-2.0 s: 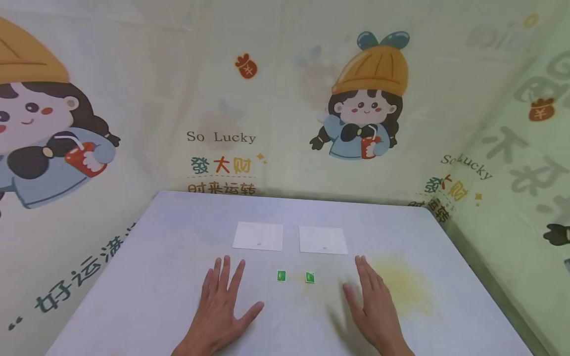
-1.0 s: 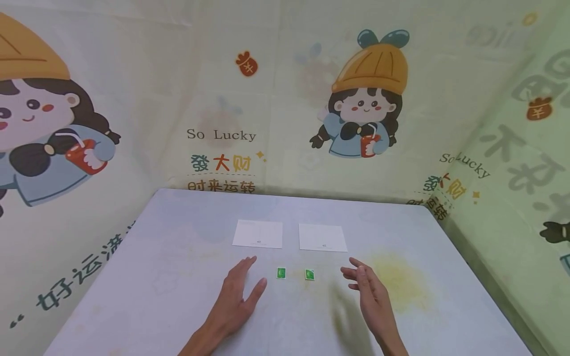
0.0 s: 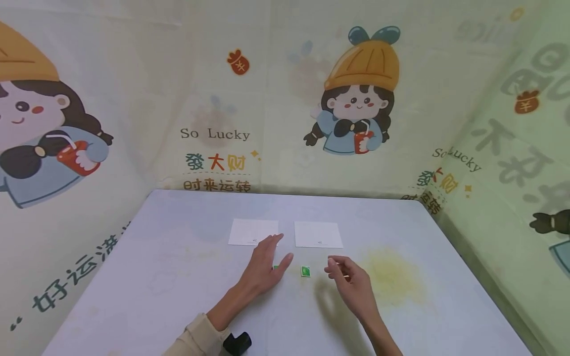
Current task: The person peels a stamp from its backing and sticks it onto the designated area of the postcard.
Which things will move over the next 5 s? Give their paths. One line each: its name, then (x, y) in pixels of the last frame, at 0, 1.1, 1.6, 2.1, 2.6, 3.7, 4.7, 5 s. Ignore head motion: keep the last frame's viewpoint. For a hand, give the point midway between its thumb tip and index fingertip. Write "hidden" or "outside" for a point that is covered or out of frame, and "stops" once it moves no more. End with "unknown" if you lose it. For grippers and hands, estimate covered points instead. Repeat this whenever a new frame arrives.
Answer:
left hand: (286, 248) (298, 236) (297, 234) (297, 237) (298, 239) (298, 238) (299, 259) (301, 268)
right hand: (328, 263) (310, 269) (306, 270) (305, 272) (306, 271) (309, 269) (317, 270) (320, 271)

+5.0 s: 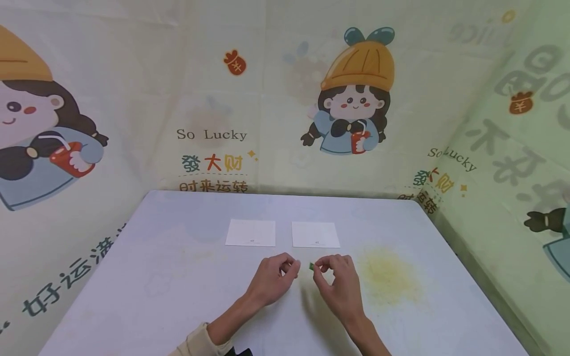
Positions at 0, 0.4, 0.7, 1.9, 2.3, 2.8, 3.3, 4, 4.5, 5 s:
green postage stamp: (313, 266) (310, 266) (309, 268) (307, 263) (304, 266) (302, 269) stops
right hand: (317, 271) (317, 273) (316, 277) (303, 278) (306, 277) (305, 279) (305, 279) (315, 274) stops

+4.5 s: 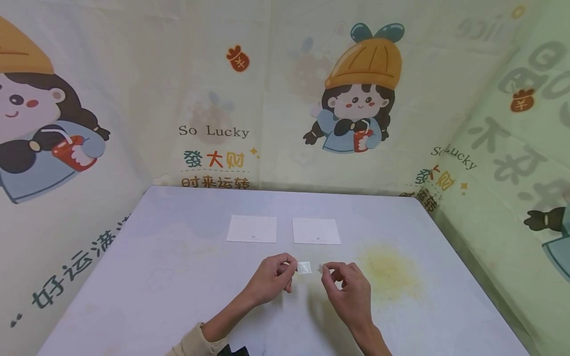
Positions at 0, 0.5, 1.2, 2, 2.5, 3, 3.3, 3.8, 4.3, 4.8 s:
green postage stamp: (304, 267) (305, 267) (304, 270) (305, 274) (305, 275) (314, 269) (318, 267) (323, 260) (329, 252) (332, 246)
small translucent stamp backing: (321, 268) (324, 269) hidden hidden hidden hidden hidden (331, 286) stops
left hand: (300, 272) (301, 271) (298, 274) (296, 280) (298, 280) (300, 272) (299, 270) (297, 261) (297, 251) (296, 244)
right hand: (325, 272) (325, 272) (308, 286) (308, 288) (307, 287) (318, 274) (323, 269) (329, 263) (334, 254) (338, 248)

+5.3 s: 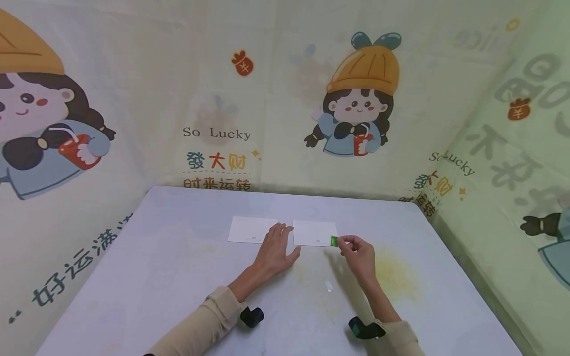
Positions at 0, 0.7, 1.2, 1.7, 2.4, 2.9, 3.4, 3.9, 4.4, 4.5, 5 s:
green postage stamp: (335, 241) (337, 235) (336, 231) (334, 228) stops
right hand: (340, 242) (341, 235) (340, 232) (339, 229) (338, 228) (339, 229) (339, 229) (339, 229) (340, 227) stops

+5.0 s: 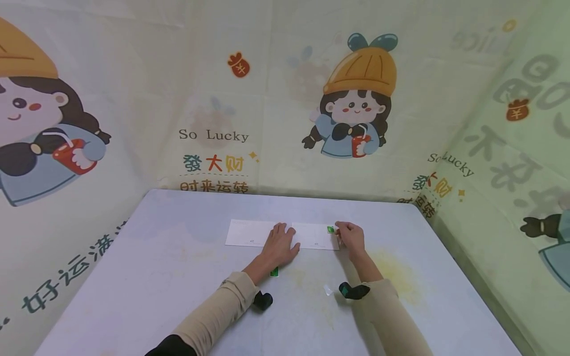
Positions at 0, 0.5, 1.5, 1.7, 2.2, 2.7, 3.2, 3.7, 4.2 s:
right hand: (338, 227) (334, 230) (327, 236) stops

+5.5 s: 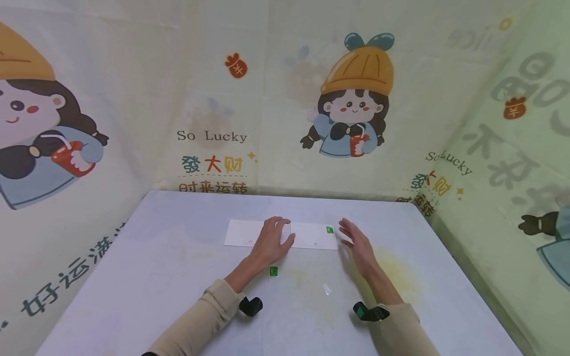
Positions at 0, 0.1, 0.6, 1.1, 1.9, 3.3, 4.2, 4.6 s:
left hand: (291, 231) (290, 230) (284, 234) (270, 237) (243, 239) (221, 239) stops
right hand: (347, 222) (349, 222) (345, 227) (333, 238) (303, 246) (278, 269) stops

